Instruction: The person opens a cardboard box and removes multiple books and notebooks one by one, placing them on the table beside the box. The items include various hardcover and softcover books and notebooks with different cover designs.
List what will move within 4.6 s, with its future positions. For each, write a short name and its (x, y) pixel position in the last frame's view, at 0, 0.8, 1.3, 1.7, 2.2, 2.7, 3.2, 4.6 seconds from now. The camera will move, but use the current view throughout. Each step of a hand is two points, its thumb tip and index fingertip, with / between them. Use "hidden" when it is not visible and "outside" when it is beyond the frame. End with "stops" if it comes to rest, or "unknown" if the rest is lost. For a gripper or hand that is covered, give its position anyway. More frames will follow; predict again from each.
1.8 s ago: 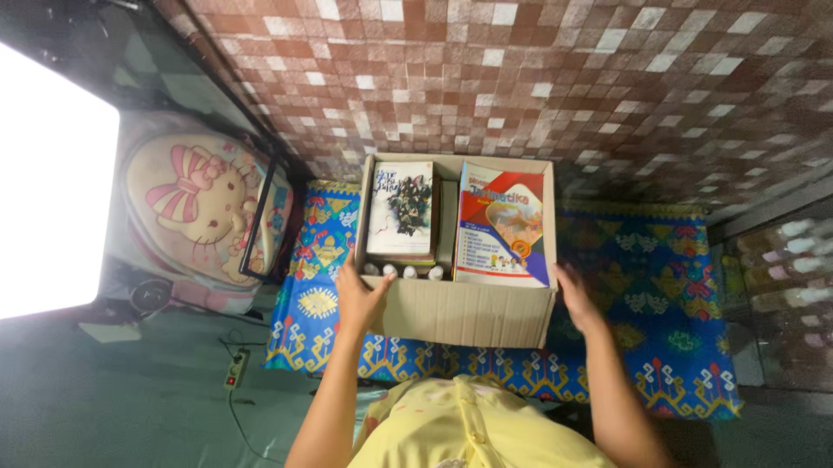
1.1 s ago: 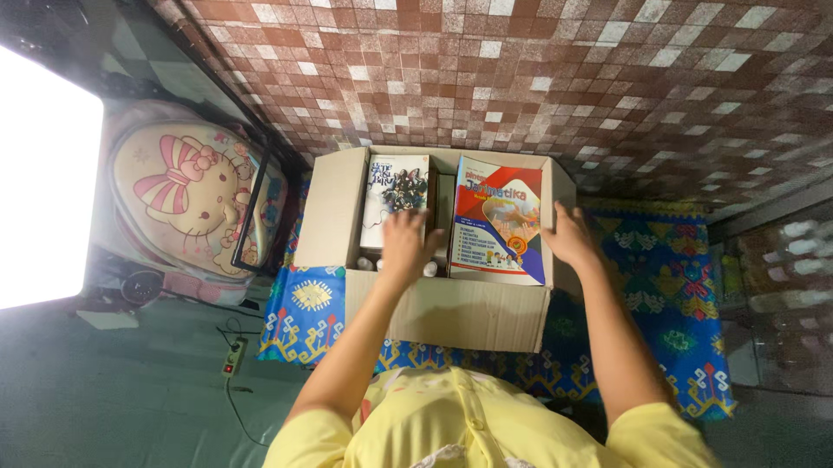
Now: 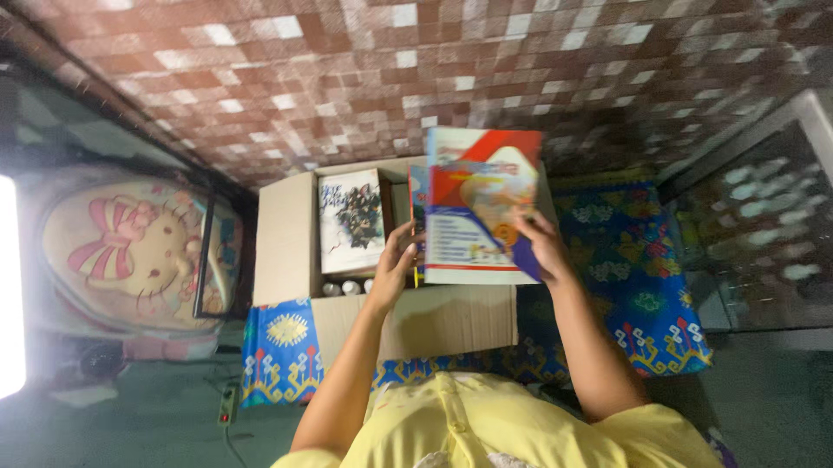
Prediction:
red and white Jarimatika book: (483, 205) (614, 214) (600, 207) (600, 207) (600, 207) (600, 207) hidden hidden
blue Soal-Soal book: (416, 208) (416, 208) (416, 208) (456, 219) (459, 209) (456, 197) (654, 181) (610, 195)
yellow Atlas book: hidden hidden hidden hidden (417, 201) (417, 201) (417, 201) (465, 210)
left hand: (412, 247)/(412, 224) (325, 277)/(300, 257) (343, 270)/(327, 246) (403, 237)/(392, 212) (438, 227)/(419, 211) (423, 219)/(419, 200) (428, 230)/(420, 213) (452, 229)/(440, 202)
right hand: (519, 209)/(512, 197) (603, 222)/(612, 224) (617, 176)/(652, 165) (448, 237)/(469, 193) (443, 248)/(464, 206) (478, 207)/(497, 184) (656, 186)/(648, 170) (527, 194)/(543, 171)

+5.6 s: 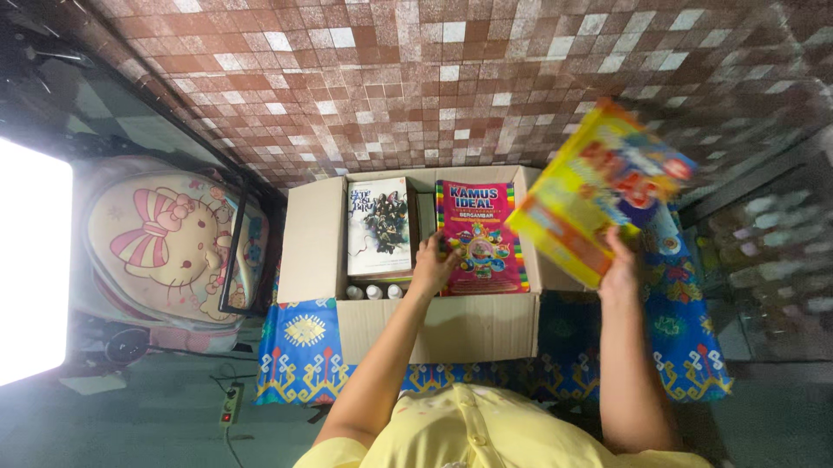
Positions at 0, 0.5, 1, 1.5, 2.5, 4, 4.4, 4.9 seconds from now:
yellow Atlas book: (600, 192) (662, 221) (628, 221) (626, 223) (633, 226) hidden hidden hidden
pink Kamus Ideal dictionary: (479, 237) (479, 237) (479, 237) (477, 236) (480, 220) (633, 229) (632, 224) (622, 226)
left hand: (461, 249)/(440, 225) (455, 257)/(431, 227) (449, 252)/(431, 226) (448, 248)/(434, 224) (439, 241)/(431, 216) (452, 244)/(436, 223) (457, 249)/(435, 230) (458, 242)/(442, 219)
right hand: (613, 218)/(603, 208) (657, 219)/(655, 210) (611, 227)/(618, 228) (620, 240)/(638, 239) (512, 219)/(530, 196) (619, 237)/(615, 239) (621, 227)/(622, 230) (550, 198)/(561, 177)

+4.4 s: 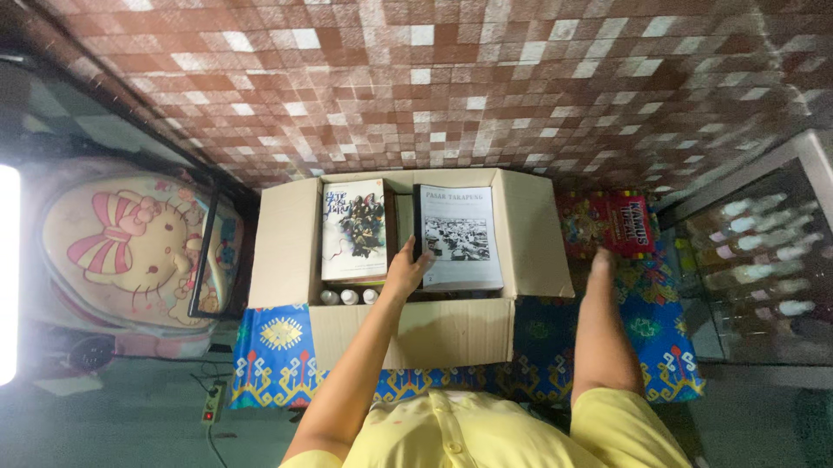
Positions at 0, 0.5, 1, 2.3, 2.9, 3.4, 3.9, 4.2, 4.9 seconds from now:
pink Kamus Ideal dictionary: (607, 225) (588, 232) (588, 232) (588, 232) hidden hidden hidden hidden hidden
grey book with black-and-white photo: (458, 237) (460, 230) (453, 225) (645, 229) (610, 226) (587, 237) stops
green Kupu-Kupu Sayang book: hidden hidden hidden (456, 240) (457, 237) (457, 224) (461, 209) (481, 212) (637, 225)
left hand: (435, 248)/(414, 228) (436, 240)/(421, 218) (440, 237)/(424, 215) (435, 249)/(417, 228) (434, 256)/(417, 227) (429, 245)/(418, 210) (425, 241)/(415, 207) (430, 238)/(426, 210) (439, 246)/(419, 226)
right hand: (598, 226)/(600, 229) (526, 198)/(538, 177) (470, 220)/(479, 192) (634, 228)/(633, 229) (576, 240)/(588, 242) (603, 202)/(627, 191) (498, 215)/(500, 198) (509, 222)/(509, 201) (627, 217)/(639, 204)

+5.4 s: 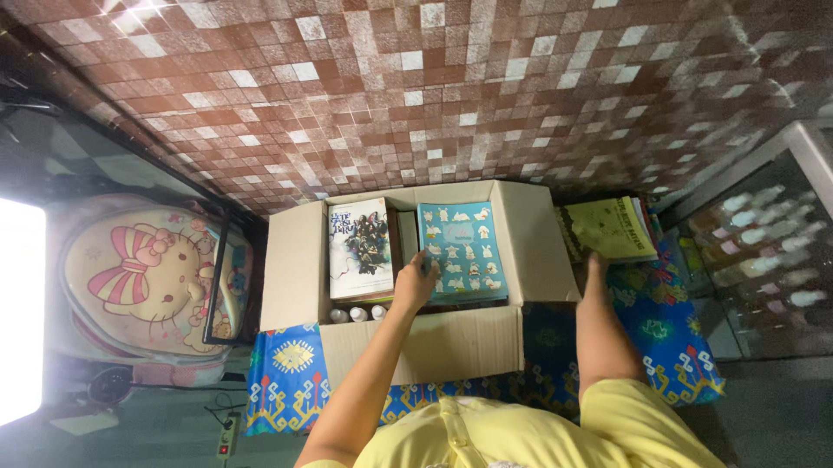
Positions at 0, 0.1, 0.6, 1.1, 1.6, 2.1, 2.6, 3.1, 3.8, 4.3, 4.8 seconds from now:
green Kupu-Kupu Sayang book: (609, 230) (607, 229) (592, 239) (592, 239) (592, 239) (592, 239) hidden hidden hidden hidden hidden
teal rabbit notebook: (461, 250) (460, 248) (449, 243) (451, 233) (496, 227) (629, 191) (620, 222) (603, 226) stops
teal rabbit notebook: hidden hidden hidden (430, 290) (430, 290) (430, 290) (430, 290) (455, 244) (444, 232) (445, 220) (568, 175)
right hand: (576, 243)/(590, 239) (575, 246)/(590, 241) (608, 226)/(641, 220) (503, 232)/(514, 206) (532, 244)/(536, 226) (631, 228)/(650, 210) (611, 228)/(629, 224) (585, 247)/(608, 240) (560, 213)/(573, 194) (496, 232)/(504, 212) (585, 217)/(596, 200)

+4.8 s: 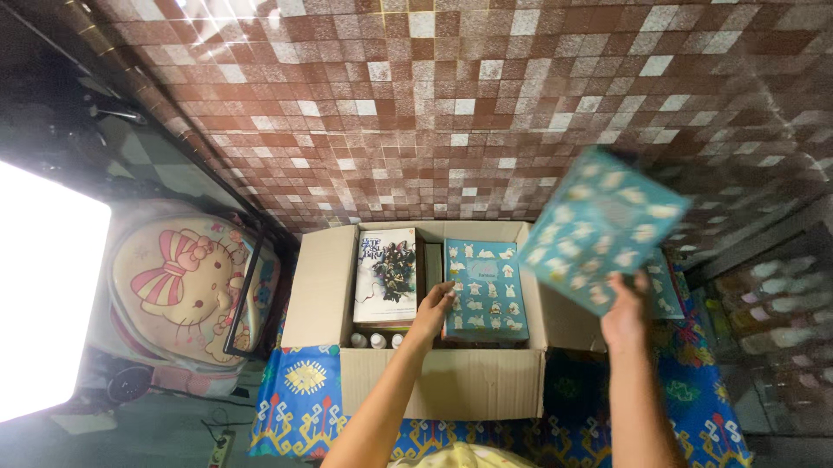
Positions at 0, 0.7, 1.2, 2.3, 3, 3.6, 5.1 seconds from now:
teal rabbit notebook: (604, 230) (637, 284) (627, 282) (627, 282) hidden hidden hidden
teal rabbit notebook: (485, 289) (485, 289) (505, 287) (489, 270) (676, 261) (633, 281) (625, 283)
pink rabbit notebook: hidden hidden hidden (493, 313) (493, 313) (493, 313) (492, 266)
left hand: (457, 289)/(457, 277) (463, 303)/(446, 283) (464, 295)/(449, 276) (461, 294)/(460, 272) (472, 298)/(458, 282) (474, 302)/(451, 283) (461, 303)/(460, 276)
right hand: (613, 271)/(625, 255) (638, 290)/(635, 284) (613, 291)/(623, 292) (527, 273)/(529, 253) (675, 279)/(667, 257) (614, 293)/(618, 290) (541, 272)/(554, 247)

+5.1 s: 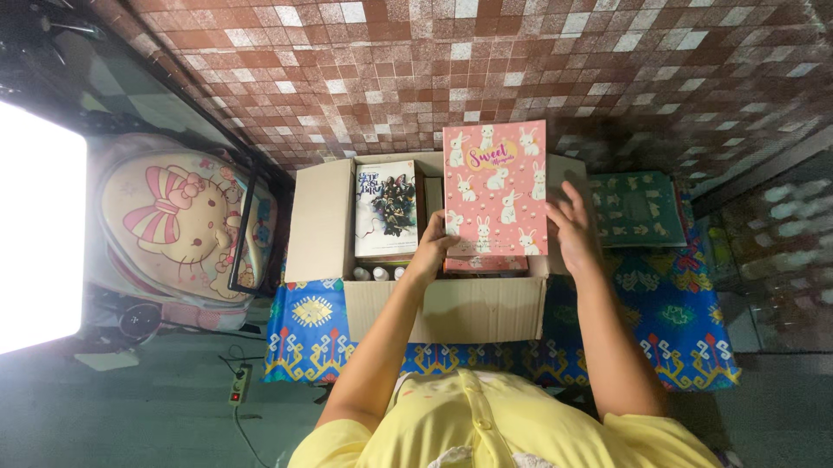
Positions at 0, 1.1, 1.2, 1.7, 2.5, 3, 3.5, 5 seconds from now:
pink rabbit notebook: (495, 190) (702, 166) (712, 177) (642, 209) (638, 204) stops
pink rabbit notebook: (485, 264) (485, 264) (485, 264) (485, 264) (485, 264) (485, 264) (484, 210) (707, 197)
left hand: (462, 237)/(461, 209) (468, 233)/(462, 219) (471, 233)/(461, 221) (471, 233)/(459, 221) (475, 240)/(459, 226) (476, 239)/(453, 221) (476, 229)/(464, 205) (483, 233)/(461, 219)
right hand: (545, 201)/(560, 176) (676, 201)/(696, 179) (680, 204)/(691, 171) (618, 212)/(612, 223) (539, 217)/(568, 187) (557, 214)/(578, 185) (649, 180)/(691, 161) (691, 197)/(686, 188)

